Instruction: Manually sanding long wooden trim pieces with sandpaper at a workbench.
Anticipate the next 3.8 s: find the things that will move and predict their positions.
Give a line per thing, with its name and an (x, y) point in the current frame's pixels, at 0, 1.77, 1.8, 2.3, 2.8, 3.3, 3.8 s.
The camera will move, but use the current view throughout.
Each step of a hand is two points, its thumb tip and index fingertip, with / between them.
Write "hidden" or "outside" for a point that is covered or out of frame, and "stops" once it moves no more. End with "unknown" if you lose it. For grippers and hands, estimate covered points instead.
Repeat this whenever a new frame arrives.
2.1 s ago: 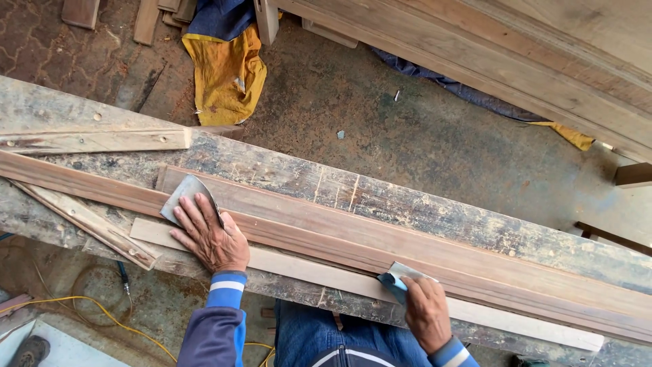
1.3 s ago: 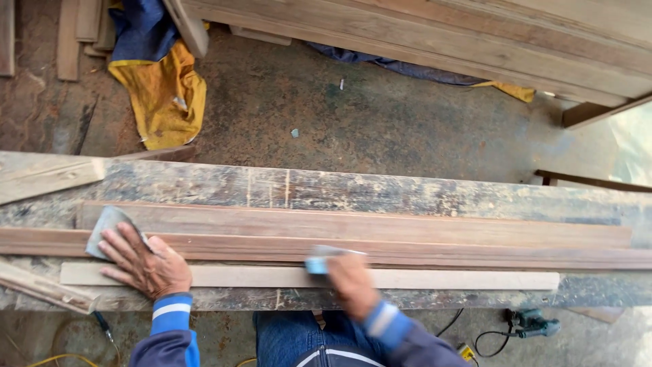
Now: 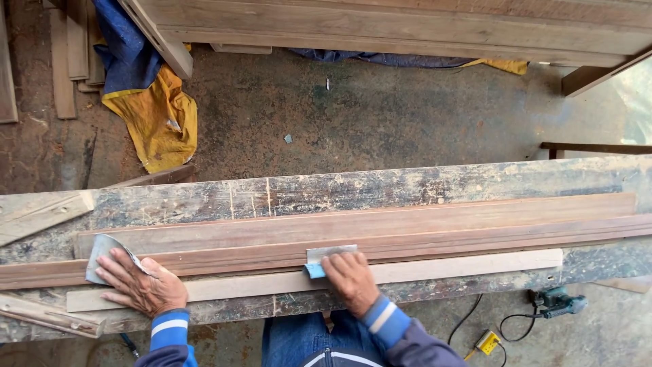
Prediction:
folded blue sandpaper: (326, 260) (420, 242) (406, 239) (422, 239) (466, 239) (512, 244) (467, 246)
gray sandpaper sheet: (113, 260) hidden hidden hidden (349, 240) (269, 251) (224, 235)
long grooved reddish wooden trim: (326, 253) hidden hidden hidden (453, 254) (380, 247) (348, 253)
right hand: (342, 271)/(331, 256) (409, 238)/(407, 238) (392, 236)/(390, 236) (407, 240)/(406, 238) (469, 249)/(470, 240) (514, 255)/(514, 241) (473, 259)/(464, 246)

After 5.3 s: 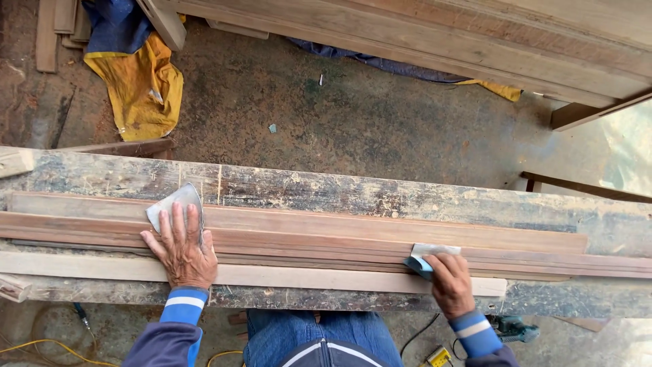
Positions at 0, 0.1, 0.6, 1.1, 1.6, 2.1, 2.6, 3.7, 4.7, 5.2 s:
folded blue sandpaper: (428, 259) (396, 255) (436, 256) (462, 254) (441, 255) (411, 258) (411, 259) (366, 288) (372, 304) (378, 303)
gray sandpaper sheet: (177, 212) (178, 211) (177, 208) (176, 209) (178, 208) (176, 207) (201, 213) (268, 262) stops
long grooved reddish wooden trim: (326, 248) (329, 247) (335, 245) (342, 245) (346, 247) (348, 248) (348, 250) (351, 265) stops
left hand: (209, 232)/(193, 206) (210, 233)/(193, 206) (207, 230)/(192, 204) (207, 231)/(191, 205) (208, 231)/(193, 204) (206, 231)/(191, 205) (225, 235)/(215, 208) (347, 282)/(350, 271) (368, 315)/(364, 308) (372, 312)/(367, 308)
right hand: (420, 264)/(418, 254) (391, 266)/(389, 253) (420, 267)/(420, 253) (451, 263)/(449, 250) (432, 266)/(434, 251) (411, 270)/(407, 254) (419, 273)/(419, 260) (387, 300)/(396, 288) (378, 312)/(376, 297) (383, 308)/(378, 301)

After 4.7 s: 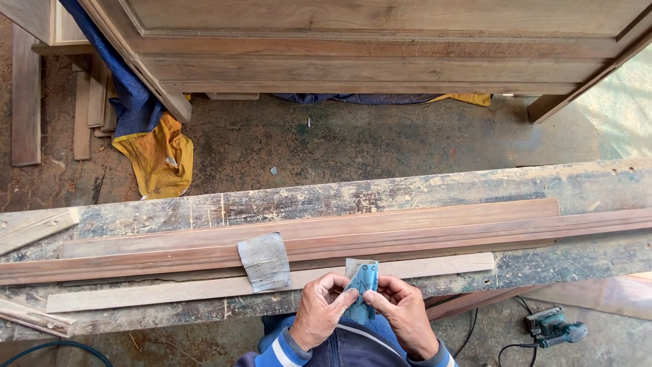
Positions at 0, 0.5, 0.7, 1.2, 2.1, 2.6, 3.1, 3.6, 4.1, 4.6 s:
folded blue sandpaper: (362, 286) (368, 286) (370, 291) (380, 269) (380, 246) (373, 248) (360, 252) (361, 249) (364, 248) (400, 244)
gray sandpaper sheet: (264, 262) (264, 262) (264, 262) (264, 262) (265, 251) (263, 250) (193, 237) stops
long grooved reddish wooden trim: (326, 248) (326, 248) (326, 248) (326, 248) (309, 233) (298, 232) (301, 237) (296, 236) (295, 236) (307, 234)
left hand: (357, 294)/(354, 290) (363, 295)/(360, 293) (368, 299)/(362, 296) (379, 289)/(373, 286) (301, 284)/(273, 241) (272, 281)/(278, 243) (220, 254)/(206, 229) (220, 252)/(208, 229) stops
right hand: (368, 294)/(367, 283) (373, 290)/(369, 285) (377, 288)/(374, 288) (388, 283)/(383, 265) (387, 256)/(378, 244) (384, 252)/(377, 246) (375, 255)/(360, 244) (372, 253)/(359, 246) (371, 251)/(360, 245) (402, 247)/(390, 242)

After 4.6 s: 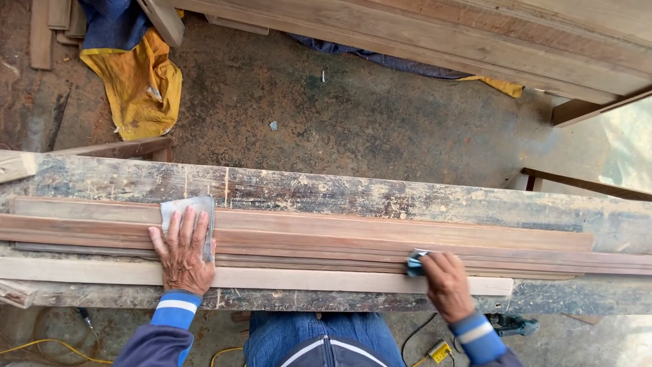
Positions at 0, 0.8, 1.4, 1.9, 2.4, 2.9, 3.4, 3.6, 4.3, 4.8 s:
folded blue sandpaper: (418, 263) (334, 255) (383, 257) (382, 256) (362, 257) (304, 251) (237, 254) (267, 264) (205, 250) (220, 260)
gray sandpaper sheet: (188, 224) (189, 222) (190, 222) (190, 224) (187, 223) (183, 224) (167, 229) (50, 212) (6, 215) (12, 227)
long grooved reddish wooden trim: (326, 247) (339, 246) (341, 246) (332, 248) (321, 245) (296, 246) (199, 244) (170, 244) (106, 235) (98, 245)
left hand: (213, 240)/(205, 215) (211, 239)/(203, 213) (212, 238)/(204, 213) (212, 239)/(204, 213) (212, 238)/(204, 213) (208, 235)/(199, 210) (186, 244)/(189, 210) (93, 227)/(87, 196) (64, 236)/(53, 202) (69, 252)/(58, 215)
right hand: (419, 267)/(407, 259) (362, 257)/(348, 248) (404, 260)/(392, 250) (396, 259)/(384, 250) (383, 263)/(370, 250) (328, 262)/(315, 248) (259, 260)/(246, 251) (279, 267)/(270, 257) (218, 252)/(206, 244) (226, 263)/(219, 255)

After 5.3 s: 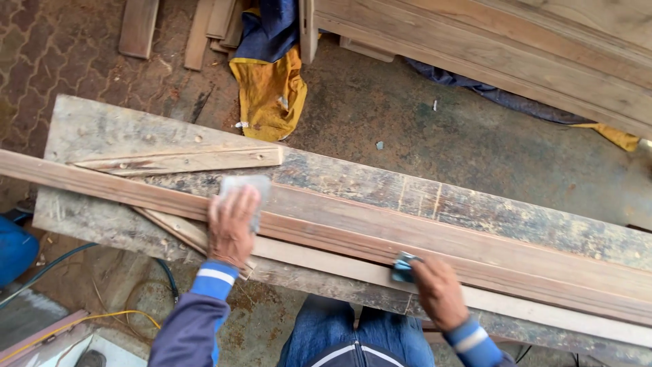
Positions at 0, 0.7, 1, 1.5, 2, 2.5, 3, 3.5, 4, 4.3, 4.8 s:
folded blue sandpaper: (404, 267) (376, 259) (325, 245) (337, 245) (349, 247) (377, 253) (334, 250) (351, 255) (368, 256) (294, 236) (451, 273)
gray sandpaper sheet: (244, 202) (235, 199) (234, 198) (234, 196) (231, 196) (229, 195) (235, 200) stops
long grooved reddish wooden trim: (326, 239) (310, 233) (322, 236) (341, 238) (351, 238) (351, 238) (299, 230) (281, 227) (295, 227) (305, 229) (323, 235)
left hand: (253, 224)/(262, 195) (237, 222)/(246, 189) stops
right hand: (413, 274)/(404, 261) (382, 261)/(375, 251) (349, 252)/(337, 241) (365, 252)/(353, 242) (375, 254)/(362, 244) (396, 260)/(385, 248) (347, 253)/(339, 241) (356, 255)/(347, 246) (372, 257)/(366, 250) (321, 247)/(309, 232) (459, 281)/(456, 275)

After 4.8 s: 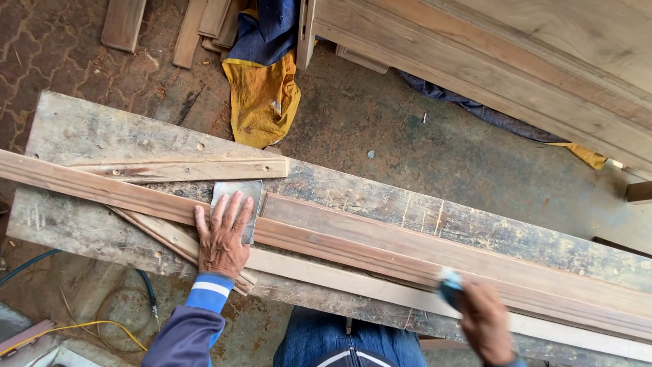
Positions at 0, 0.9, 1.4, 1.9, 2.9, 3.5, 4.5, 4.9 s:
folded blue sandpaper: (450, 286) (346, 255) (304, 253) (258, 238) (353, 249) (463, 284) (486, 288) (486, 286)
gray sandpaper sheet: (236, 209) (234, 210) (181, 194) (179, 191) (162, 186) (325, 226) (391, 232) (389, 232)
long grooved reddish wooden trim: (326, 248) (288, 239) (243, 231) (217, 219) (323, 244) (413, 267) (463, 277) (470, 280)
left hand: (242, 237)/(250, 201) (236, 237)/(245, 199) (172, 218)/(186, 185) (175, 223)/(180, 184) (178, 206)/(173, 182) (325, 247)/(338, 218) (397, 248)/(400, 223) (397, 249)/(399, 225)
right hand: (458, 296)/(455, 289) (359, 261)/(351, 252) (314, 259)/(305, 250) (268, 243)/(262, 237) (367, 261)/(361, 247) (473, 295)/(471, 283) (502, 298)/(498, 286) (501, 295)/(496, 287)

